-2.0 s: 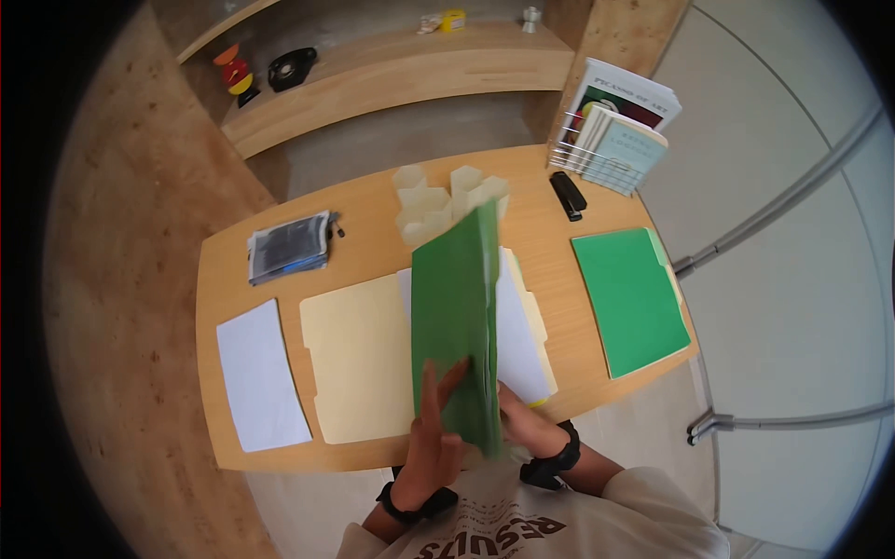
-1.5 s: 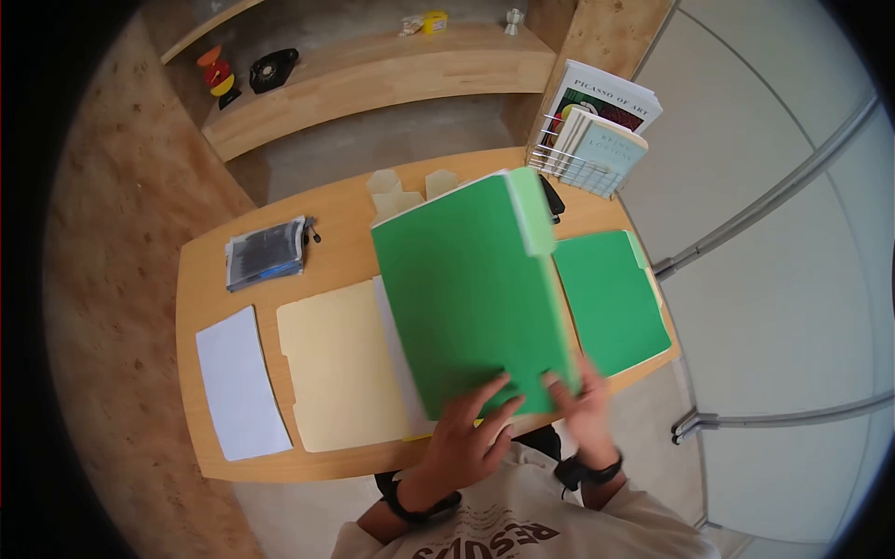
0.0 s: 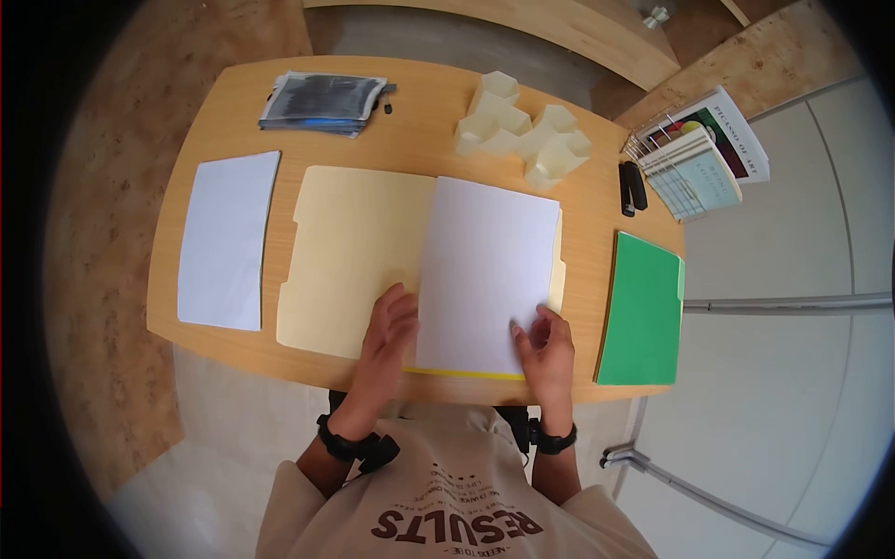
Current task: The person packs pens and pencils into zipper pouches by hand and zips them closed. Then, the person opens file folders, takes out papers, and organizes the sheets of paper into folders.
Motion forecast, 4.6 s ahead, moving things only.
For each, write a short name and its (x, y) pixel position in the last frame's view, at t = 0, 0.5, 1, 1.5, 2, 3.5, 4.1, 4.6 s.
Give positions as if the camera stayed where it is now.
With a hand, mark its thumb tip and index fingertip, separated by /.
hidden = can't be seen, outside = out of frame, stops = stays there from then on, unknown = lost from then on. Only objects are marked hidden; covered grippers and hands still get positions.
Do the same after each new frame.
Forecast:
white paper sheet: (227, 242) (227, 242) (227, 242) (227, 242) (227, 242) (227, 242) (224, 242) (355, 265)
left hand: (412, 323)/(404, 288) (440, 337)/(438, 317) (410, 337)/(402, 315) (399, 333)/(403, 310) (398, 330)/(405, 310) (306, 289)/(295, 261) (246, 286)/(237, 267) (396, 338)/(391, 315)
right hand: (523, 329)/(542, 313) (522, 328)/(538, 313) (506, 336)/(523, 302) (489, 338)/(511, 298) (487, 338)/(509, 300) (514, 335)/(539, 296) (529, 342)/(546, 306) (461, 354)/(462, 325)

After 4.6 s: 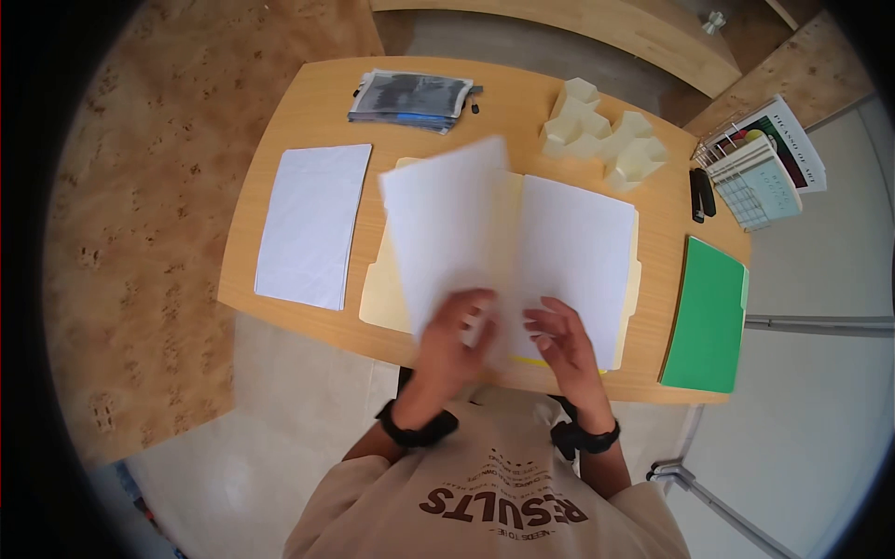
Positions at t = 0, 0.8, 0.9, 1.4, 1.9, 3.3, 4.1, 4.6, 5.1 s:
white paper sheet: (450, 249) (582, 272) (578, 271) stops
white paper sheet: (312, 225) (312, 225) (312, 225) (312, 225) (312, 225) (312, 225) (307, 225) (472, 290) (472, 287)
left hand: (485, 318)/(483, 296) (494, 317)/(498, 287) (501, 320)/(505, 287) (502, 321)/(504, 282) (494, 320)/(503, 282) (467, 306)/(469, 274) (330, 269)/(326, 262) (521, 328)/(525, 315) (505, 331)/(518, 315)
right hand: (544, 338)/(547, 310) (627, 312)/(623, 304) (624, 311)/(620, 306) (622, 309)/(622, 304) (617, 313)/(622, 307) (620, 314)/(629, 304) (626, 321)/(628, 308) (537, 336)/(545, 310) (534, 338)/(538, 323)

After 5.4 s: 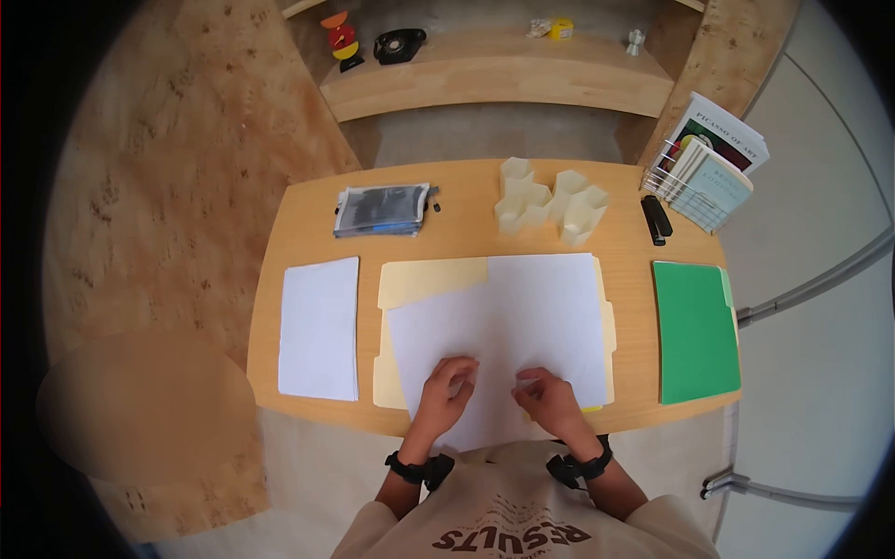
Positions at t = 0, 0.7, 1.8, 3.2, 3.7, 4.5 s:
green file folder: (696, 331) (696, 331) (713, 330) (489, 346) (486, 351) (494, 358)
white paper sheet: (461, 361) (548, 333) hidden hidden hidden hidden
left hand: (469, 380)/(474, 363) (483, 372)/(483, 343) (455, 374)/(462, 361) (467, 397)/(428, 347) (487, 400)/(466, 370) (475, 394)/(457, 400)
right hand: (519, 389)/(524, 379) (608, 356)/(605, 354) (697, 359)/(703, 348) (501, 396)/(490, 384) (505, 401)/(494, 393) (508, 407)/(507, 393)

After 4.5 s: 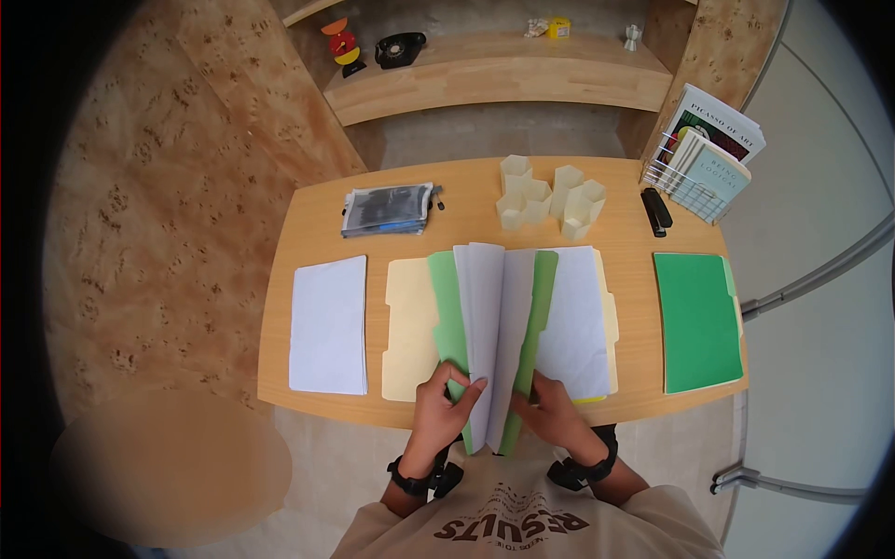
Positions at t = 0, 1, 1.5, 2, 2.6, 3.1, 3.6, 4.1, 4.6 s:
green file folder: (496, 347) (510, 332) (633, 319) (689, 312) (671, 313) stops
thin stack of white papers: (575, 324) (575, 324) (575, 324) (575, 324) (575, 324) (575, 324) (532, 303) (546, 295) (546, 294)
left hand: (479, 383)/(461, 388) (483, 395)/(503, 387) (508, 380)/(515, 355) (500, 372)/(506, 357) (486, 353)/(478, 328) (481, 348)/(480, 331) (510, 366)/(511, 354) (509, 372)/(511, 362) (502, 375)/(505, 370)
right hand: (511, 395)/(510, 381) (514, 400)/(528, 359) (691, 356)/(692, 341) (745, 334)/(743, 327) (735, 331)/(741, 317) (589, 352)/(607, 332) (598, 348)/(615, 332) (616, 345)/(618, 336) (618, 346)/(622, 329)

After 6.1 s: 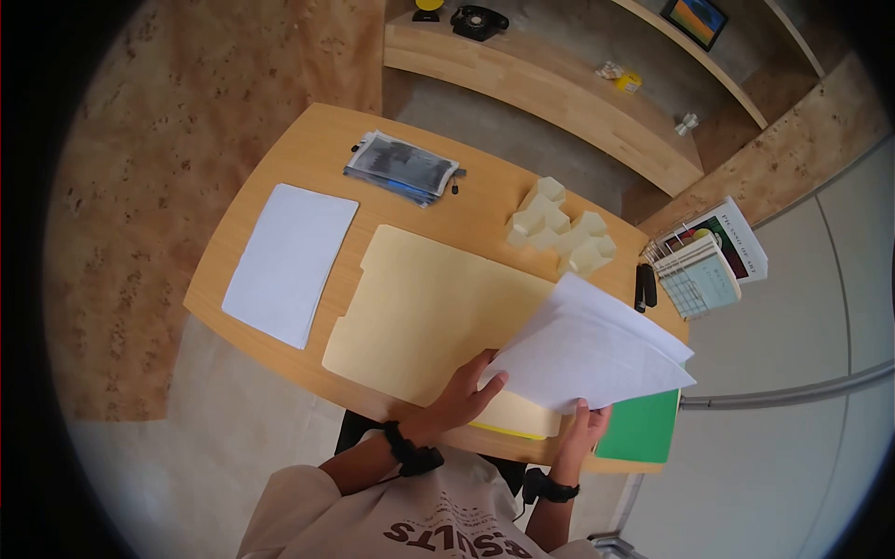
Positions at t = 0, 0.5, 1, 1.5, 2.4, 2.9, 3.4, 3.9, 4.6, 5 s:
manila file folder: (450, 330) (450, 330) (450, 330) (450, 330) (450, 330) (458, 333) (461, 332) (451, 309) (525, 347) (524, 349)
thin stack of white papers: (587, 347) (516, 347) (526, 363) (526, 363) (526, 363) (526, 363) hidden hidden hidden hidden
white paper sheet: (288, 263) (288, 263) (288, 263) (287, 257) (470, 362) (551, 357) (524, 348) (525, 346) hidden hidden
left hand: (507, 379)/(505, 345) (458, 377)/(452, 345) (355, 313)/(337, 285) (306, 299)/(304, 296) (420, 420)/(425, 403) (320, 361)/(313, 340) (324, 344)/(330, 334) (389, 365)/(417, 346) (479, 399)/(479, 373) (474, 378)/(464, 348)
right hand: (582, 401)/(598, 386) (555, 386)/(567, 377) (562, 388)/(574, 380) (569, 398)/(576, 386) (504, 407)/(510, 391) (587, 394)/(588, 388) (558, 384)/(560, 381) (558, 384)/(561, 378) (556, 389)/(554, 384) (571, 395)/(579, 387)

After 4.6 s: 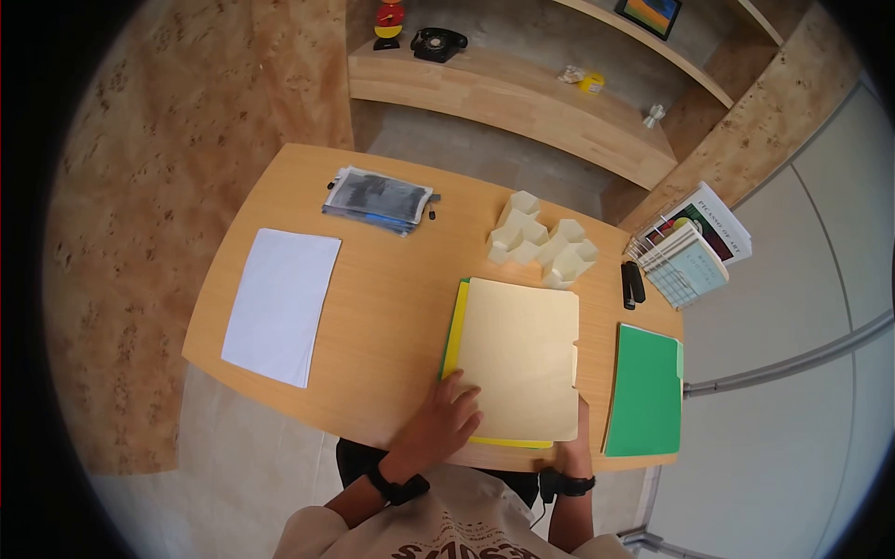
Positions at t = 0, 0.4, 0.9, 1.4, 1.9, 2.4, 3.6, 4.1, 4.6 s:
manila file folder: (519, 361) (518, 363) (541, 355) (580, 380) (649, 391) stops
yellow file folder: (456, 328) (456, 328) (456, 328) (456, 328) (456, 328) (456, 328) (456, 328) (456, 328) (502, 356)
left hand: (479, 417)/(476, 392) (472, 397)/(459, 369) (486, 394)/(484, 379) (507, 406)/(503, 381) (493, 448)/(505, 418) (486, 445)/(498, 416) (475, 448)/(486, 420) (480, 445)/(487, 425) (475, 430)/(474, 423)
right hand: (555, 397)/(553, 392) (572, 401)/(578, 392) (580, 408)/(594, 400) (594, 407)/(598, 399) (681, 420)/(681, 419) (678, 418)/(684, 413) (613, 330)/(626, 321) (553, 398)/(551, 394) (563, 397)/(558, 395)

